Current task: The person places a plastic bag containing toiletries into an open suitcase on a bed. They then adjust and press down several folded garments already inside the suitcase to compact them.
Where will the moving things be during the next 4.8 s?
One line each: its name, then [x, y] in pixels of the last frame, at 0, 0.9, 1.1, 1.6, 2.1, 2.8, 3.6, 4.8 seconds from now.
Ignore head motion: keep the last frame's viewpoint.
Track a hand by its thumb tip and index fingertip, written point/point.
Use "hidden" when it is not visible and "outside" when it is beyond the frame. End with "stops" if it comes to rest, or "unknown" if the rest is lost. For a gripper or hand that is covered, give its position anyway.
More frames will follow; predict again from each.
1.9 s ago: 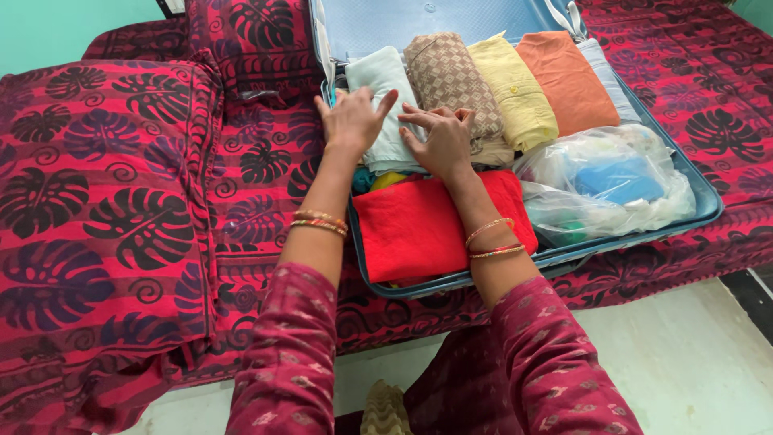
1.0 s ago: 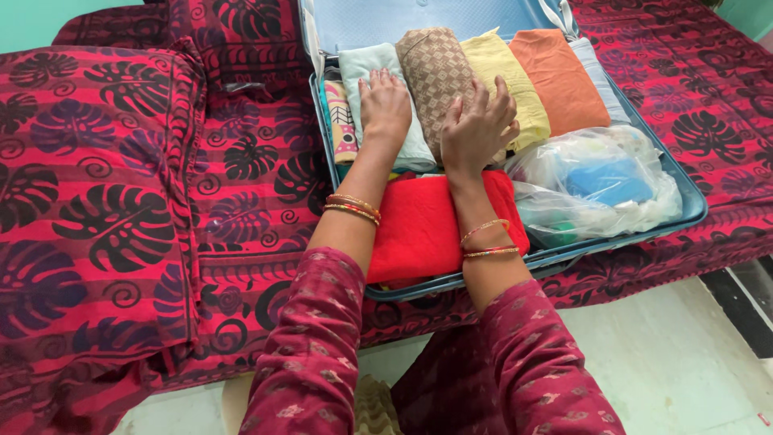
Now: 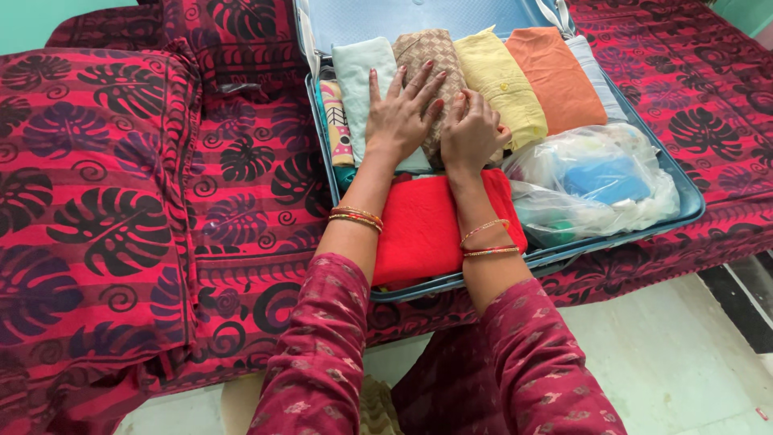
brown checkered folded garment: [435, 87] [437, 95] [442, 91] [448, 81] [455, 51] [437, 56] [430, 58] [438, 52]
left hand: [442, 102]/[445, 71] [431, 91]/[425, 61] [423, 91]/[415, 59] [436, 78]/[426, 41] [440, 74]/[423, 55] [433, 88]/[419, 65] [437, 79]/[402, 51] [413, 69]/[423, 58]
right hand: [459, 97]/[464, 92] [453, 95]/[470, 93] [452, 88]/[480, 83] [460, 91]/[484, 72] [475, 72]/[495, 53] [473, 69]/[477, 58] [448, 81]/[490, 39] [436, 113]/[456, 56]

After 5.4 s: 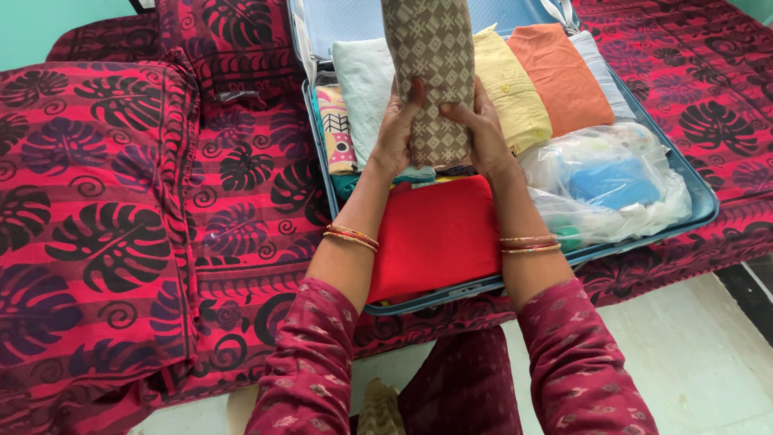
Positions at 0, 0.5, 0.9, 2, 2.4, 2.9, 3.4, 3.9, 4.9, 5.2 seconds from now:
brown checkered folded garment: [434, 73] [448, 80] [470, 94] [424, 77] [435, 82] [444, 89] [447, 89] [442, 90] [451, 86] [451, 86]
left hand: [415, 83]/[418, 63] [424, 84]/[436, 74] [446, 101]/[444, 81] [402, 77]/[420, 77] [427, 82]/[437, 81] [444, 100]/[410, 78] [452, 109]/[411, 75] [447, 111]/[413, 77] [367, 91]/[332, 76] [356, 87]/[329, 79]
right hand: [446, 108]/[450, 69] [476, 82]/[470, 60] [491, 83]/[479, 67] [440, 113]/[457, 65] [458, 101]/[451, 84] [463, 98]/[464, 87] [469, 91]/[492, 86] [446, 99]/[441, 76] [437, 108]/[431, 77] [387, 134]/[410, 86]

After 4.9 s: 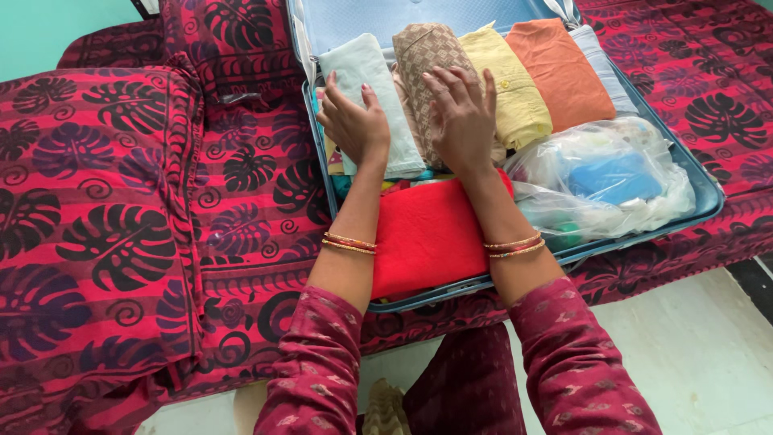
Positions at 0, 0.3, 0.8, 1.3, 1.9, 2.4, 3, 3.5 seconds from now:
pale mint folded garment: [371, 104] [373, 103] [381, 94] [399, 83] [398, 84] [420, 90] [411, 99] [378, 83]
left hand: [366, 89]/[331, 75] [355, 85]/[327, 77] [328, 83]/[323, 73] [377, 67]/[354, 50] [352, 69]/[392, 60] [365, 68]/[422, 69] [359, 73]/[423, 77] [337, 74]/[352, 56]
right hand: [434, 104]/[427, 74] [384, 132]/[407, 83] [395, 133]/[420, 74] [426, 100]/[446, 63] [468, 78]/[449, 51] [442, 83]/[471, 45] [433, 93]/[433, 81] [417, 105]/[410, 69]

